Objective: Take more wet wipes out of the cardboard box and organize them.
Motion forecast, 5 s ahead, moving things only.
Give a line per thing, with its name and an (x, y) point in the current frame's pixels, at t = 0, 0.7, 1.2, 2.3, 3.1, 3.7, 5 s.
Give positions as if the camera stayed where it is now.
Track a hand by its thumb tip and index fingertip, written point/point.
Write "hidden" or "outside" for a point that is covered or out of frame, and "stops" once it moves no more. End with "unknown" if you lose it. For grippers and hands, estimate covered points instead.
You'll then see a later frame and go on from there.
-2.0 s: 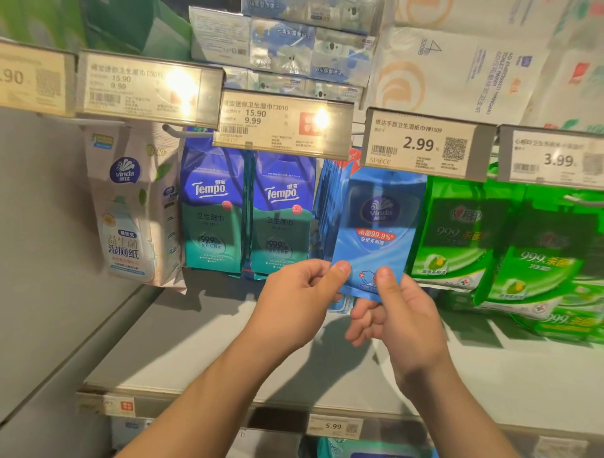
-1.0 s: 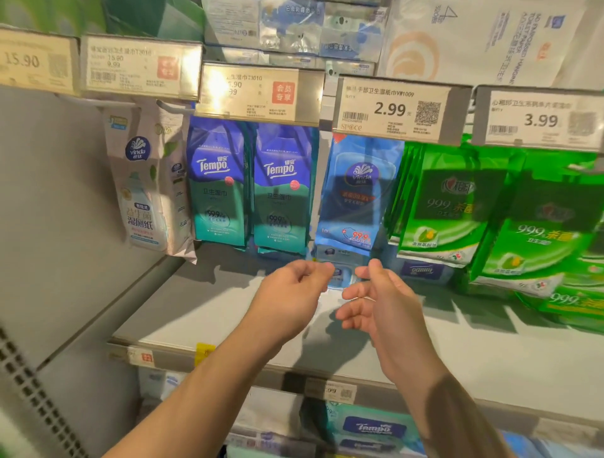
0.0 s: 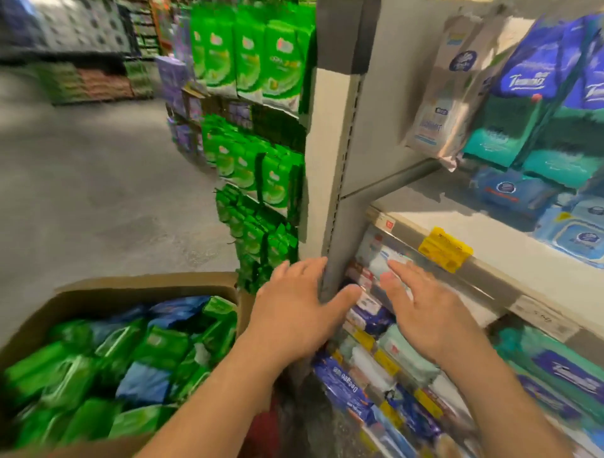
blue Vinda wet wipes pack: hidden hidden hidden hidden (110, 290) (110, 290) (70, 335)
blue Vinda wet wipes pack: (177, 310) (177, 310) (177, 310) (172, 309) (90, 316) (76, 316) hidden
left hand: (358, 286)/(325, 252) (4, 370)/(28, 343) (29, 321)/(36, 319) (93, 327)/(99, 330) (84, 300)/(108, 300) (68, 301)/(103, 303) (50, 322)/(83, 321)
right hand: (390, 269)/(386, 258) (116, 336)/(155, 307) (145, 303)/(159, 284) (188, 327)/(188, 300) (92, 346)/(109, 319) (69, 348)/(94, 317) (72, 330)/(86, 310)

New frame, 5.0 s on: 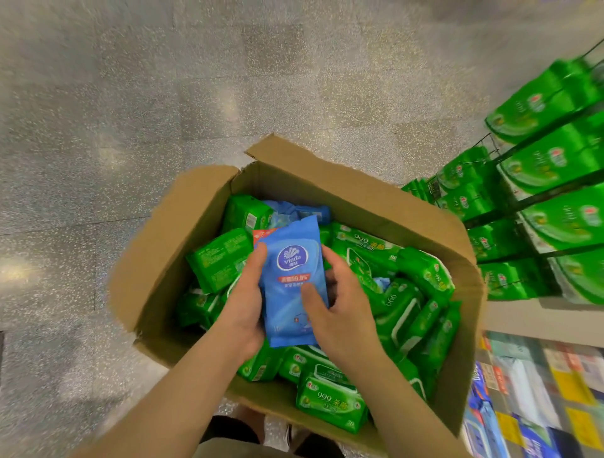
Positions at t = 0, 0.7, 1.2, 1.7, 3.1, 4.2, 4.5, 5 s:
blue Vinda wet wipes pack: (308, 213) (308, 213) (308, 218) (324, 216) outside hidden hidden hidden
blue Vinda wet wipes pack: (293, 281) (240, 269) (230, 274) (260, 286) hidden hidden hidden hidden
left hand: (272, 248)/(303, 256) (239, 256)/(247, 248) (230, 252)/(237, 251) (260, 258)/(271, 261) outside unknown
right hand: (304, 284)/(315, 246) (314, 227)/(306, 207) (318, 216)/(317, 219) (354, 216)/(354, 220) outside unknown

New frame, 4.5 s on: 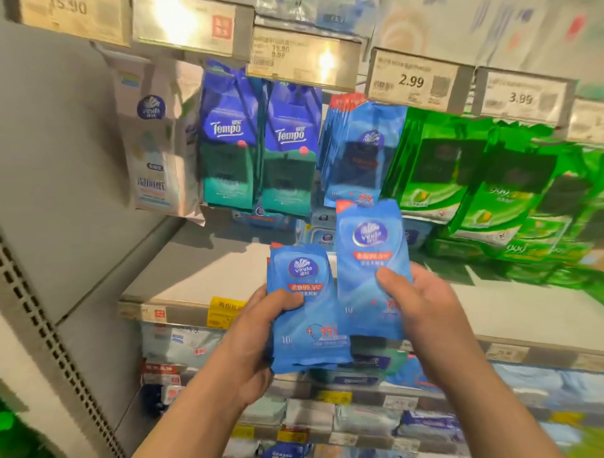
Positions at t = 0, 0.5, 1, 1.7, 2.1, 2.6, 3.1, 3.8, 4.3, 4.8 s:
blue Vinda wet wipes pack: (373, 269) (400, 167) (381, 178) (371, 161) (371, 161) (371, 161) hidden hidden hidden hidden
blue Vinda wet wipes pack: (307, 304) (322, 271) (322, 275) (313, 271) (322, 274) (356, 259) (416, 171) (383, 171) (373, 165) (377, 165)
blue Vinda wet wipes pack: hidden hidden hidden hidden hidden (298, 279) (313, 271) (311, 264) (295, 265) (326, 271)
left hand: (307, 309)/(313, 288) (309, 269)/(318, 258) (315, 278)/(310, 262) (308, 275)/(301, 256) (320, 268)/(308, 255) (298, 272)/(296, 261) (305, 266)/(302, 254) (298, 259)/(298, 251) (279, 261)/(283, 249) (313, 270)/(302, 246)
right hand: (376, 267)/(363, 269) (404, 174)/(391, 169) (379, 192)/(369, 202) (359, 203)/(354, 215) (335, 242)/(334, 269) (353, 243)/(351, 255) (406, 166)/(405, 166) (376, 186)/(372, 205) (371, 177)/(368, 198) (315, 253)/(311, 273)

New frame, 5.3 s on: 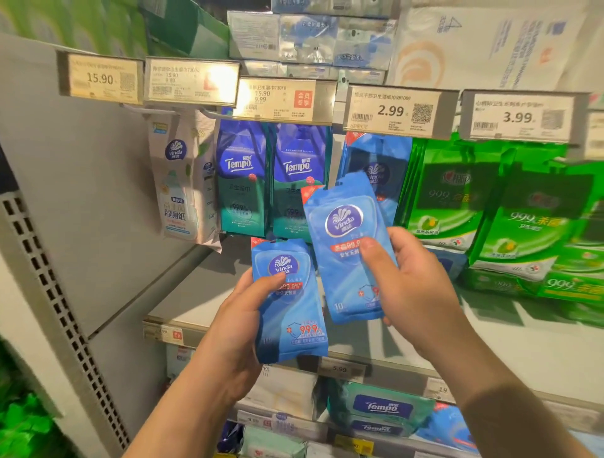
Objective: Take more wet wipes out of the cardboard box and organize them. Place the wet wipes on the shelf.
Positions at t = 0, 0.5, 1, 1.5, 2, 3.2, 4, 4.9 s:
blue Vinda wet wipes pack: (351, 247) (392, 196) (368, 203) (368, 193) (374, 194) hidden hidden hidden
blue Vinda wet wipes pack: (288, 300) (296, 294) (286, 295) (279, 293) (313, 282) (374, 207) (366, 202) hidden
left hand: (288, 279)/(291, 264) (294, 275)/(298, 260) (285, 281)/(289, 259) (279, 282)/(279, 258) (313, 274)/(313, 251) (353, 228)/(368, 243) (335, 279)/(339, 285) outside
right hand: (365, 238)/(362, 248) (408, 181)/(399, 193) (376, 213)/(370, 226) (373, 210)/(368, 232) (333, 278)/(329, 302) (386, 221)/(378, 234) (367, 273)/(356, 287) outside

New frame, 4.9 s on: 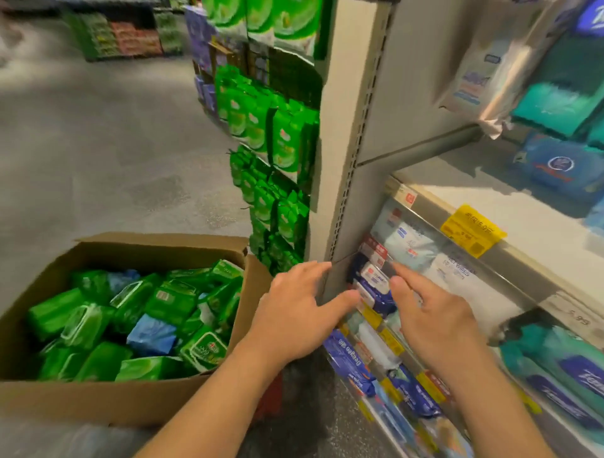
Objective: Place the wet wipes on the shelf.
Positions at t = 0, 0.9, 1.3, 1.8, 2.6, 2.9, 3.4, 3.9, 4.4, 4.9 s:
green wet wipes pack with lid: (172, 302) (172, 302) (172, 302) (172, 302) (131, 302) (86, 319) (40, 330) outside outside (22, 332)
green wet wipes pack with lid: (85, 326) (85, 326) (85, 326) (85, 326) (85, 326) (85, 326) (85, 326) (82, 327) (82, 283) (59, 302)
left hand: (359, 292)/(333, 257) (14, 303)/(25, 292) outside (40, 278)/(52, 280) (68, 307)/(87, 313) (79, 291)/(107, 303) (36, 314)/(43, 307) outside outside (16, 275)/(63, 289)
right hand: (393, 277)/(388, 258) (107, 293)/(121, 270) (116, 262)/(129, 242) (146, 293)/(166, 271) (159, 307)/(131, 284) (114, 324)/(83, 303) (100, 319)/(117, 301) (59, 326)/(94, 307) (69, 270)/(92, 261) (32, 274)/(60, 271)

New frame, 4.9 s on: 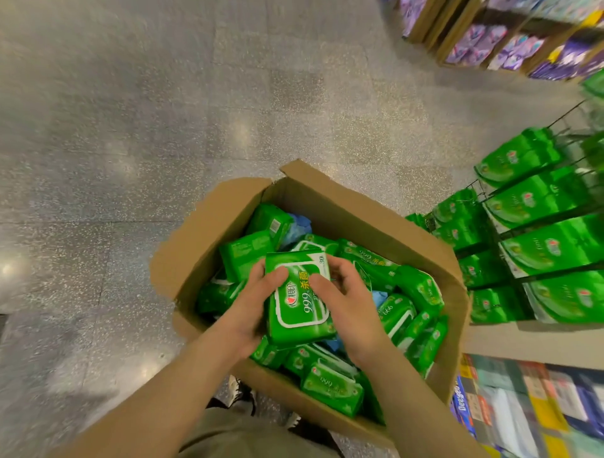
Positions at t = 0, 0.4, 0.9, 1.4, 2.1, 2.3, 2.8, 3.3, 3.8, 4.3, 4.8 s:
green wet wipes pack with lid: (261, 320) (290, 336) (294, 331) (297, 331) (305, 305) (305, 310) (337, 359) outside hidden hidden hidden
green wet wipes pack with lid: (300, 297) (272, 297) (265, 306) (293, 307) (305, 297) (303, 302) (332, 347) outside outside hidden hidden
green wet wipes pack with lid: (354, 277) (355, 278) (354, 279) (331, 249) (317, 231) (318, 235) (362, 280) (565, 425) hidden hidden hidden
green wet wipes pack with lid: (390, 393) (390, 393) (390, 393) (390, 393) (390, 393) (381, 387) (400, 371) outside outside hidden hidden
left hand: (295, 271)/(292, 265) (273, 288)/(282, 272) (260, 278)/(275, 283) (275, 247)/(320, 267) (283, 219)/(324, 231) (291, 227)/(325, 243) (333, 264)/(373, 305) (498, 386)/outside unknown
right hand: (308, 273)/(312, 258) (363, 261)/(371, 278) (343, 267)/(362, 278) (339, 304)/(318, 201) (374, 344)/(395, 338) (366, 389)/(397, 353) (379, 377)/(424, 348) outside outside unknown

